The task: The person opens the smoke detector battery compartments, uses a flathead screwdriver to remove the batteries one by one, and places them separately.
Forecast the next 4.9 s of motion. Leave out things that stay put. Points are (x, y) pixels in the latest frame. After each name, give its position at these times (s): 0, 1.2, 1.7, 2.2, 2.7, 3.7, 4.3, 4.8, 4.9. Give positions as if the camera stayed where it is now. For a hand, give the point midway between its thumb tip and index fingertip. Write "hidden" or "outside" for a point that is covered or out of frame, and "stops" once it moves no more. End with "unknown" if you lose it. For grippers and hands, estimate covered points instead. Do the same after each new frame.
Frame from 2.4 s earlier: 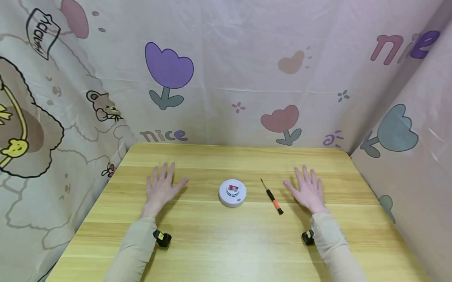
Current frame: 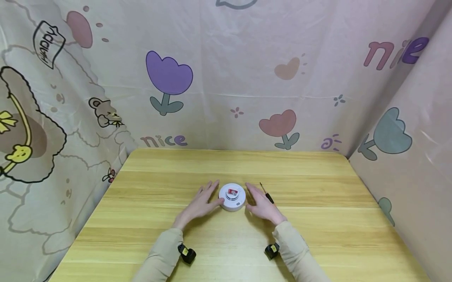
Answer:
left hand: (216, 191) (220, 199) stops
right hand: (243, 196) (238, 200) (236, 200) (235, 201) (237, 201) (238, 198) (238, 201) stops

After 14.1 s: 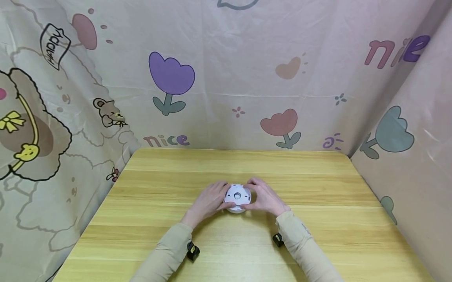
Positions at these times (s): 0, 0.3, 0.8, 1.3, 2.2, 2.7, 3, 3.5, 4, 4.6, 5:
white oval mounting plate: (237, 195) (240, 195) (260, 185) (284, 180) (291, 182) stops
right hand: (238, 200) (240, 199) (260, 191) (286, 185) (293, 185) (293, 185) (293, 183) (288, 184) (279, 194) (268, 206) (269, 207)

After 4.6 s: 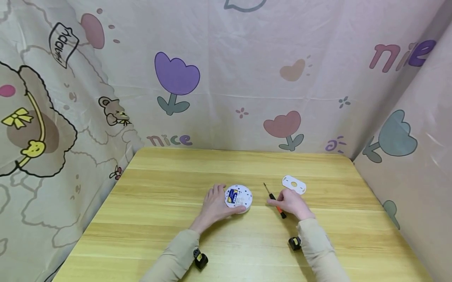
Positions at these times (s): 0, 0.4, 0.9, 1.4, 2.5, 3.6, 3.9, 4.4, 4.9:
black and orange screwdriver: (275, 201) (275, 201) (274, 201) (272, 197) (270, 187) (262, 186) (259, 187) (254, 187) (253, 186)
left hand: (231, 198) (234, 200) (232, 199) (228, 199) (224, 192) (228, 190) stops
right hand: (271, 207) (271, 208) (271, 208) (271, 205) (268, 192) (259, 186) (255, 187) (250, 187) (249, 186)

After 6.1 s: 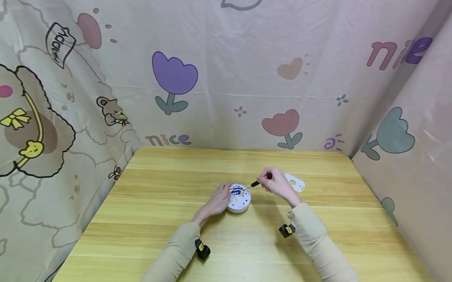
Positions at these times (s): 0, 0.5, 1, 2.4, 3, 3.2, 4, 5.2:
black and orange screwdriver: (257, 183) (259, 183) (259, 183) (264, 184) (268, 184) stops
left hand: (227, 189) (227, 189) (227, 189) (227, 189) (227, 189) (228, 188) (234, 198) (233, 199)
right hand: (255, 182) (257, 183) (258, 183) (263, 183) (267, 183) stops

